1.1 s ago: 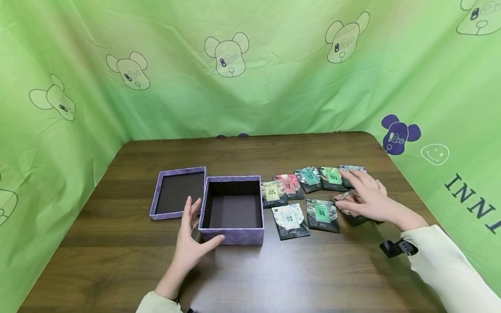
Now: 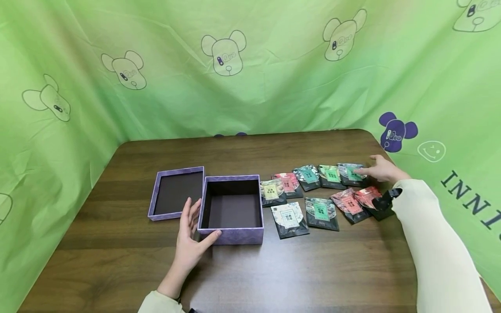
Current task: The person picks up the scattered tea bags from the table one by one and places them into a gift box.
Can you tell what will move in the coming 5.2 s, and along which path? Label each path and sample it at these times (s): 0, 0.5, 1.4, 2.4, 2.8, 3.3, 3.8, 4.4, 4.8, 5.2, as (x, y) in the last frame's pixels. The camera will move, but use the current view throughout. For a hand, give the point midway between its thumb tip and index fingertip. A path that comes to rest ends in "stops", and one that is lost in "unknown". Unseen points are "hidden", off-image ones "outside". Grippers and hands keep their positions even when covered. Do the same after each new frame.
blue-grey tea bag with green label: (353, 175) (353, 174) (357, 171) (337, 159) (319, 159) (293, 163) (264, 172) (232, 196) (224, 206) (222, 207)
right hand: (376, 163) (370, 168) (378, 162) (361, 153) (344, 149) (319, 154) (290, 164) (256, 183) (246, 192) (244, 200)

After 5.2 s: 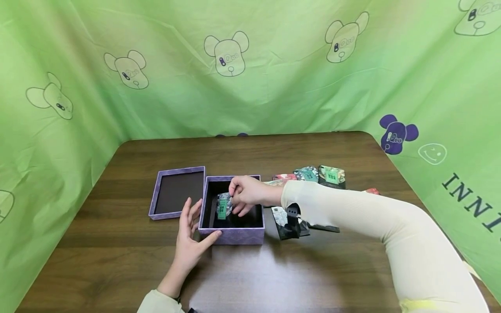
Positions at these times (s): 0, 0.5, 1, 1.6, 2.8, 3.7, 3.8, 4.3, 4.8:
right hand: (245, 200) (248, 198) (256, 188) (291, 170) (344, 157) (350, 168) (347, 170) (346, 169) (352, 169)

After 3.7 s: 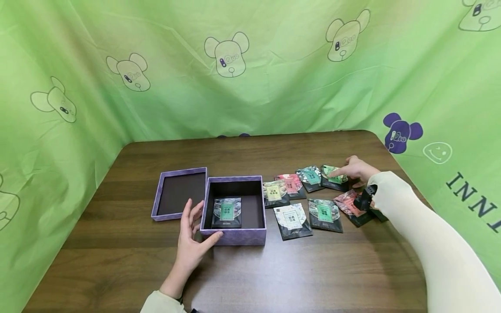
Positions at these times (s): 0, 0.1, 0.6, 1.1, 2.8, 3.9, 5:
yellow-green tea bag with green label: (335, 177) (335, 177) (334, 177) (333, 177) (279, 170) (230, 200) (228, 213)
right hand: (352, 168) (350, 169) (349, 169) (354, 168) (303, 160) (255, 187) (250, 196)

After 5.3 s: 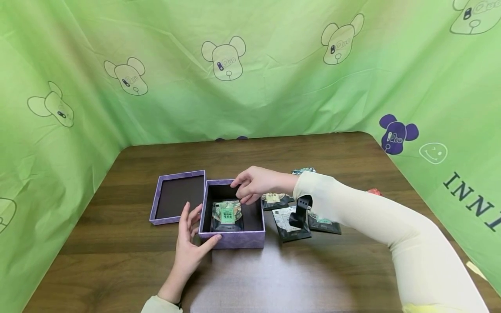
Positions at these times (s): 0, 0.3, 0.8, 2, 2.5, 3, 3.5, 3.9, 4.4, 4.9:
right hand: (248, 191) (252, 186) (274, 170) (323, 161) (324, 168) (322, 174) (325, 173) (331, 170) (334, 165) (330, 161)

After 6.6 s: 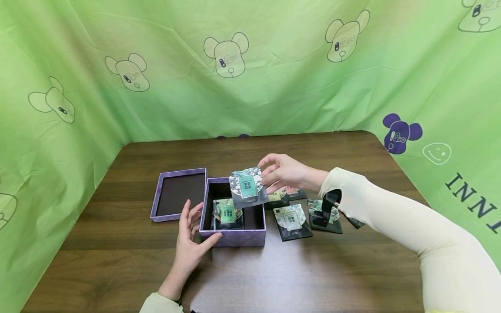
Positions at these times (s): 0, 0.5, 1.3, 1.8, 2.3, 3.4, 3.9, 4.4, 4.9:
teal patterned tea bag: (248, 187) (229, 200) (230, 208) (227, 216) stops
right hand: (273, 175) (254, 187) (249, 196) (251, 196) (264, 179) (315, 172) (314, 174) (308, 174) (307, 175)

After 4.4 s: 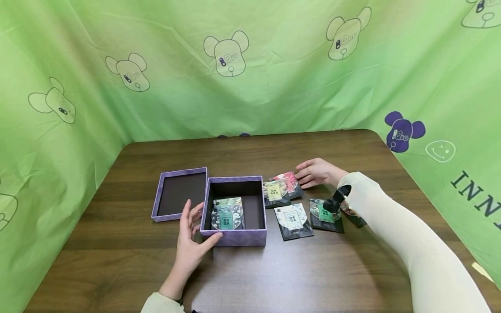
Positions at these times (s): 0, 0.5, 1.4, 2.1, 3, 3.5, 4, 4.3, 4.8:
pink tea bag: (287, 184) (287, 183) (297, 171) (285, 161) (246, 195) (233, 206) (229, 209) (227, 219) (227, 219)
right hand: (309, 173) (308, 174) (320, 161) (311, 151) (270, 178) (256, 191) (250, 197) (249, 200) (251, 192)

